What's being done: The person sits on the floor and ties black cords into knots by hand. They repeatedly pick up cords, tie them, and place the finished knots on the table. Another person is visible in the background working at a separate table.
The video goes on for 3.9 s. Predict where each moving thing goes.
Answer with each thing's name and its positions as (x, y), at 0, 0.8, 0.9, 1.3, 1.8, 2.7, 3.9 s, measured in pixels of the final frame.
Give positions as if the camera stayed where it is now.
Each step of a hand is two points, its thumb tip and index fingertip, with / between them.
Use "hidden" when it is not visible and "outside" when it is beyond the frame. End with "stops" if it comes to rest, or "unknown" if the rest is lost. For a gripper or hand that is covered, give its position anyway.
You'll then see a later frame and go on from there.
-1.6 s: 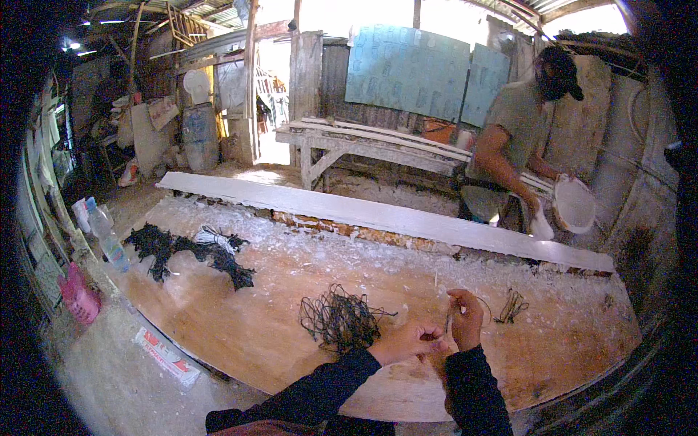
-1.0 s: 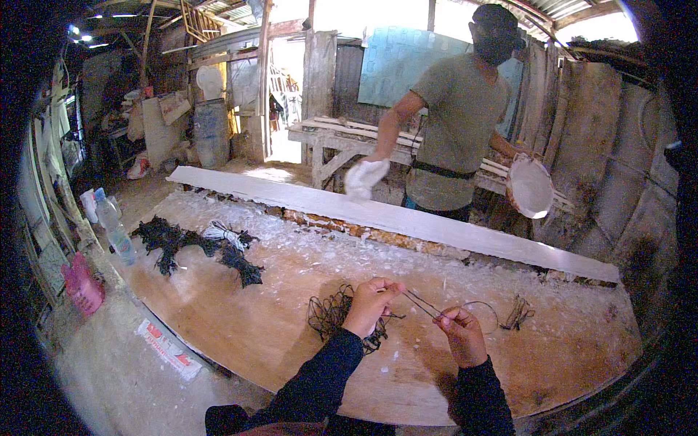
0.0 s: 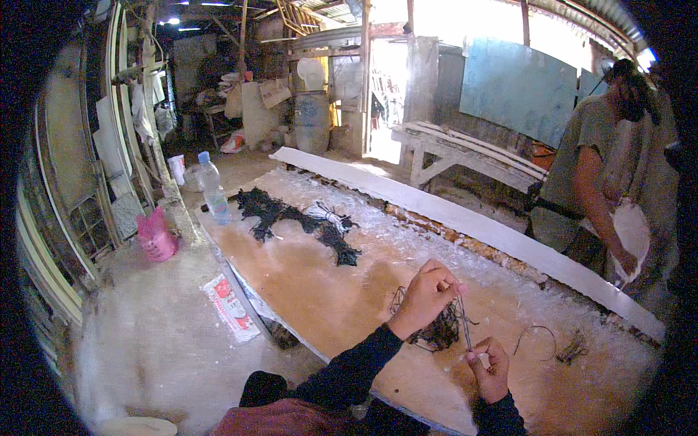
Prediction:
left hand: (460, 289)/(452, 290) (418, 272)/(409, 255) (411, 272)/(406, 257) (363, 313)/(353, 284) (324, 303)/(316, 271) (187, 368)/(192, 368) (112, 289)/(111, 293)
right hand: (467, 354)/(474, 358) (455, 356)/(468, 358) (453, 358)/(464, 359) (449, 359)/(455, 353) (314, 315)/(323, 286) (162, 288)/(166, 288) (78, 142)/(80, 141)

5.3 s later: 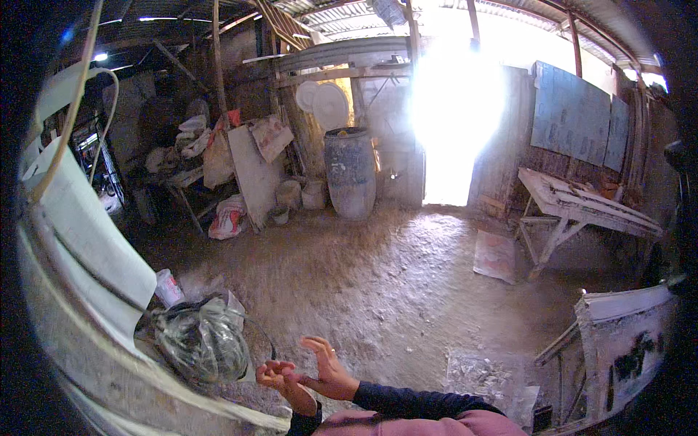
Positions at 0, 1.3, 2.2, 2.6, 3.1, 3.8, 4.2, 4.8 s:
long flat black strip: hidden (248, 338) (330, 352) (341, 329) (323, 376) (374, 329) (363, 330) (329, 372)
left hand: (286, 369)/(260, 361) (307, 398)/(298, 389) (310, 346)/(329, 325) (363, 322)/(376, 328) (399, 365)/(410, 354) (373, 348)/(391, 346) (317, 313)/(339, 323) (408, 376)/(414, 365)
right hand: (297, 375)/(303, 341) (246, 353)/(246, 333) (392, 354)/(392, 359) (421, 360)/(424, 361) (375, 363)/(370, 355) (468, 338)/(459, 345) (476, 343)/(470, 346) (364, 378)/(360, 357)

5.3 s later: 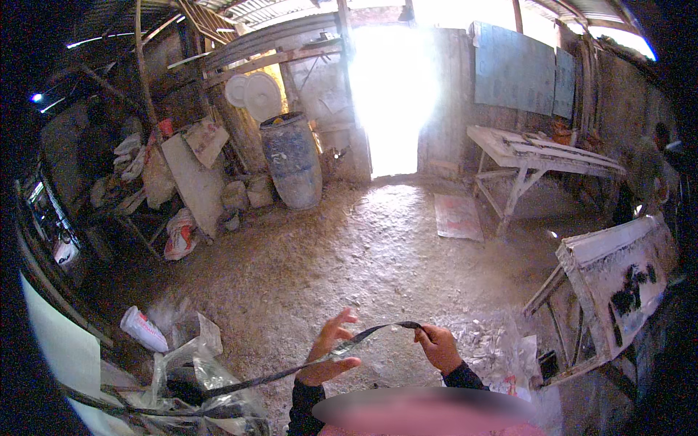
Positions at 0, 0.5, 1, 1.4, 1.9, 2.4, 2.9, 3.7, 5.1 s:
long flat black strip: (358, 338) (350, 352) (317, 394) (351, 340) (366, 348) (381, 337) (397, 331) (390, 337) (391, 373)
left hand: (364, 360)/(353, 319) (360, 336)/(370, 325) (403, 379)/(406, 365) (367, 361)/(354, 317) (319, 361)/(336, 342) (341, 336)/(346, 329) (360, 331)/(358, 322) (307, 327)/(308, 325) (323, 378)/(334, 391)
right hand: (419, 333)/(418, 338) (417, 335)/(420, 313) (370, 371)/(368, 370) (417, 329)/(414, 338) (452, 312)/(448, 324) (500, 297)/(492, 310) (536, 294)/(525, 302) (565, 296)/(553, 302) (550, 293)/(540, 301)

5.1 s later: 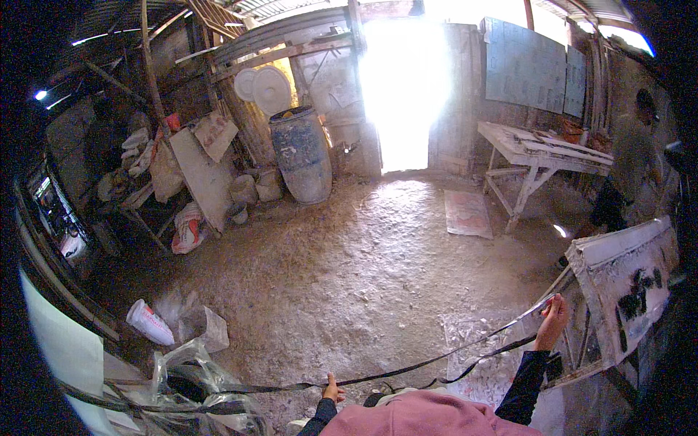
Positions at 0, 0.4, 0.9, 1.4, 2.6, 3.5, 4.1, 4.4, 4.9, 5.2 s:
long flat black strip: (398, 372) (398, 369) (417, 301) (416, 352) (411, 360) (384, 350) (396, 363) (376, 359) (379, 342) (409, 360)
left hand: (329, 374)/(340, 387) (332, 384)/(339, 388) (342, 323)/(377, 323) (411, 362)/(412, 359) (405, 364)/(401, 362) (326, 329)/(325, 327) (370, 358)/(376, 363) (316, 337)/(330, 344) (311, 326)/(319, 329) (410, 376)/(413, 352)
right hand: (560, 295)/(549, 303) (544, 293)/(534, 302) (484, 309)/(482, 313) (423, 356)/(426, 352) (421, 362)/(426, 361) (445, 348)/(450, 349) (419, 365)/(420, 363) (426, 373)/(428, 365) (434, 359)/(442, 358) (413, 367)/(419, 365)

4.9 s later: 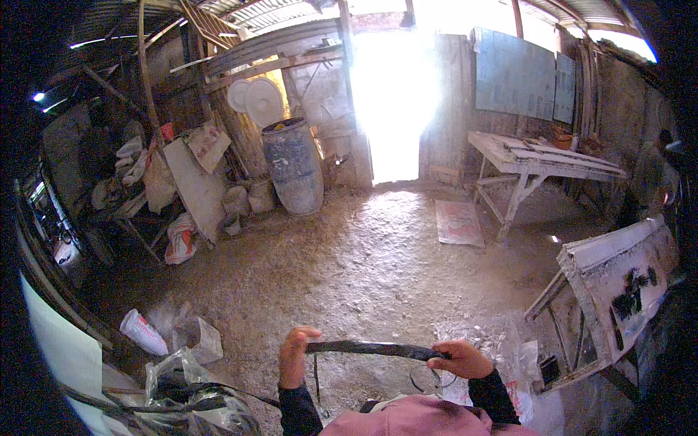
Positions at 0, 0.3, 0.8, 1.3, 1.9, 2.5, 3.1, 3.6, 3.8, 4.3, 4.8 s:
long flat black strip: (371, 349) (402, 366) (394, 374) (366, 356) (394, 366) (357, 353) (400, 365) (361, 345) (348, 345) (397, 361) (389, 357)
left hand: (304, 335)/(312, 338) (402, 382)/(405, 358) (396, 382)/(404, 361) (316, 357)/(314, 348) (378, 377)/(383, 344) (293, 345)/(292, 337) (396, 375)/(406, 351) (301, 340)/(300, 323) (276, 335)/(272, 317) (394, 370)/(397, 343) (369, 360)/(374, 349)
right hand: (426, 365)/(434, 363) (406, 373)/(412, 371) (405, 373)/(406, 373) (419, 364)/(419, 364) (410, 368)/(411, 368) (418, 362)/(420, 361) (411, 369)/(410, 366) (421, 362)/(423, 362) (427, 357)/(430, 359) (410, 369)/(412, 367) (411, 365)/(412, 364)

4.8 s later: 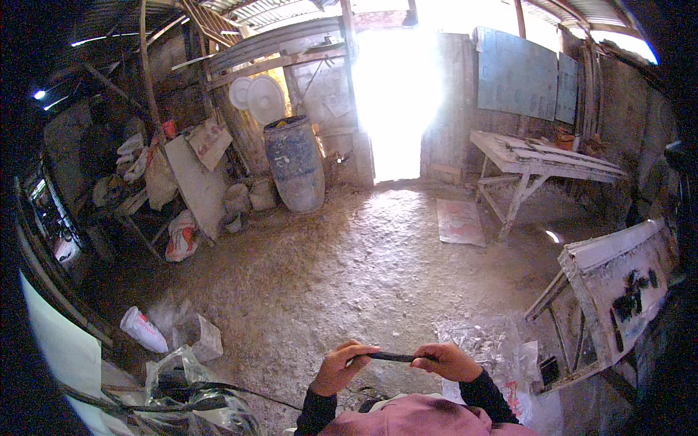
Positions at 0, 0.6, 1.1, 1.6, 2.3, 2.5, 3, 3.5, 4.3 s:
long flat black strip: (390, 356) (368, 347) (374, 335) (378, 345) (394, 303) (392, 309) (386, 322) (384, 338) (356, 363)
left hand: (371, 359)/(376, 348) (302, 337)/(307, 333) (314, 337)/(317, 329) (336, 341)/(340, 333) (383, 354)/(389, 340) (391, 358)/(394, 342) (383, 353)/(384, 337) (383, 352)/(384, 342) (328, 341)/(327, 335)
right hand: (413, 364)/(414, 364) (427, 359)/(427, 357) (431, 359)/(427, 360) (426, 364)/(420, 358) (410, 361)/(413, 357) (405, 359)/(407, 357) (399, 368)/(393, 360) (397, 373)/(392, 370) (386, 386)/(386, 387)

